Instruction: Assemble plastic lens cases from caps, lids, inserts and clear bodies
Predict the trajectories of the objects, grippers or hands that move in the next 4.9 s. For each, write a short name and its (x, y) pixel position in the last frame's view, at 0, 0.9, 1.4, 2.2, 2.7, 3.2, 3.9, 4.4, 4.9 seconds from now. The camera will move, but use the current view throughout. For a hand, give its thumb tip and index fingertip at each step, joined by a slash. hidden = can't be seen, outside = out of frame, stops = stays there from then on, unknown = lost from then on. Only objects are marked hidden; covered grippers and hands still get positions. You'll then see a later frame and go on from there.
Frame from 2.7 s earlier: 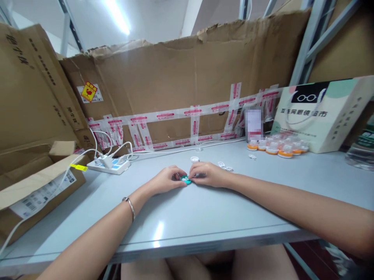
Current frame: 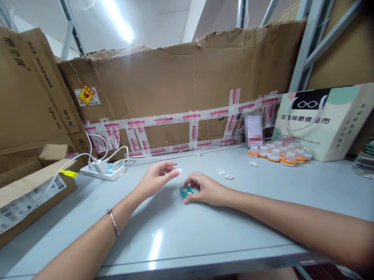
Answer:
teal round cap: (186, 192) (189, 175) (188, 178) (189, 187) (188, 183) (187, 184) (189, 183) (189, 184) (183, 186)
white round lid: (178, 171) (176, 169) (172, 169) (171, 187) (177, 179) (181, 180) (185, 182) (186, 184) (184, 185)
left hand: (179, 172)/(178, 166) (174, 166)/(182, 169) (173, 163)/(176, 169) (172, 191)/(171, 186) (178, 180)/(180, 172) (182, 185)/(182, 179) (186, 188)/(185, 182) (187, 192)/(186, 186) (186, 192)/(188, 185)
right hand: (185, 204)/(186, 189) (186, 184)/(178, 168) (186, 188)/(180, 173) (190, 195)/(181, 183) (187, 192)/(181, 181) (185, 193)/(180, 183) (185, 194)/(178, 183) (185, 194)/(178, 184) (185, 191)/(184, 175)

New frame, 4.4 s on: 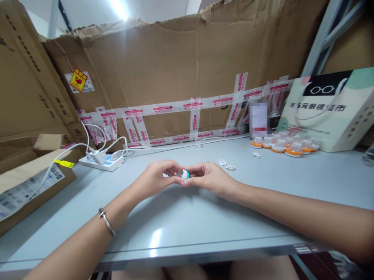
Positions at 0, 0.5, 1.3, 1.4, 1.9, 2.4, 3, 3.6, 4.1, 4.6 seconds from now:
teal round cap: (188, 175) (180, 177) (171, 180) (172, 180) (180, 183) stops
white round lid: (184, 175) (182, 176) (171, 176) (172, 176) (179, 180) stops
white lens holder stem insert: (257, 155) (257, 155) (257, 155) (255, 156) (221, 137) (176, 159) (172, 164) (177, 166) (185, 168) (182, 168)
white perforated lens basket: (222, 162) (222, 162) (222, 162) (222, 162) (222, 162) (222, 162) (222, 162) (210, 155) (196, 156) (186, 164)
left hand: (186, 183)/(184, 177) (184, 183)/(187, 176) (173, 182)/(178, 176) (174, 181)/(180, 175) (182, 174)/(179, 161) (182, 165)/(179, 162) (170, 166)/(170, 168) (176, 168)/(176, 170) (183, 171)/(182, 172) (183, 171)/(181, 172)
right hand: (183, 185)/(177, 175) (184, 182)/(182, 166) (258, 151)/(261, 147) (254, 156)/(255, 154) (224, 138)/(222, 134) (184, 158)/(188, 156) (213, 154)/(219, 154) (208, 155)/(211, 154) (195, 160)/(195, 156) (187, 167)/(185, 161)

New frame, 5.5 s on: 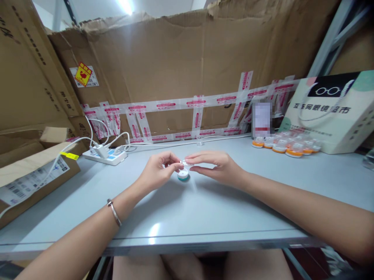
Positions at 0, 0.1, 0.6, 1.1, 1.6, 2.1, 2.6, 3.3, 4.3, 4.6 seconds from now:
white perforated lens basket: hidden hidden hidden hidden hidden hidden (205, 153) (193, 152) (190, 160) (190, 161)
left hand: (182, 165)/(180, 168) (182, 165)/(180, 168) (185, 168)/(183, 171) (183, 162)/(183, 158) (179, 161)/(179, 162) (177, 162)/(177, 164) (177, 163)/(177, 165) (181, 164)/(181, 164) (183, 164)/(183, 166) (182, 165)/(182, 167)
right hand: (193, 169)/(185, 166) (194, 168)/(186, 167) (197, 173)/(188, 171) (188, 164)/(184, 158) (197, 148)/(197, 148) (222, 169)/(224, 168) (205, 156)/(202, 151) (192, 156)/(191, 151) (189, 165)/(186, 159) (189, 167)/(186, 160)

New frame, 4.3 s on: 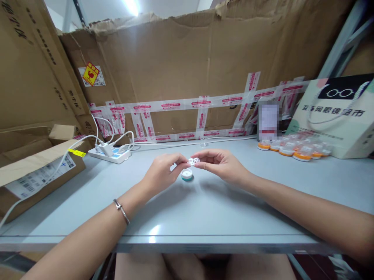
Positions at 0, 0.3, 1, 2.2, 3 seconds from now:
left hand: (188, 165)/(188, 167) (187, 165)/(187, 167) (191, 170)/(189, 163) (194, 177)/(193, 168) (196, 176)/(193, 171)

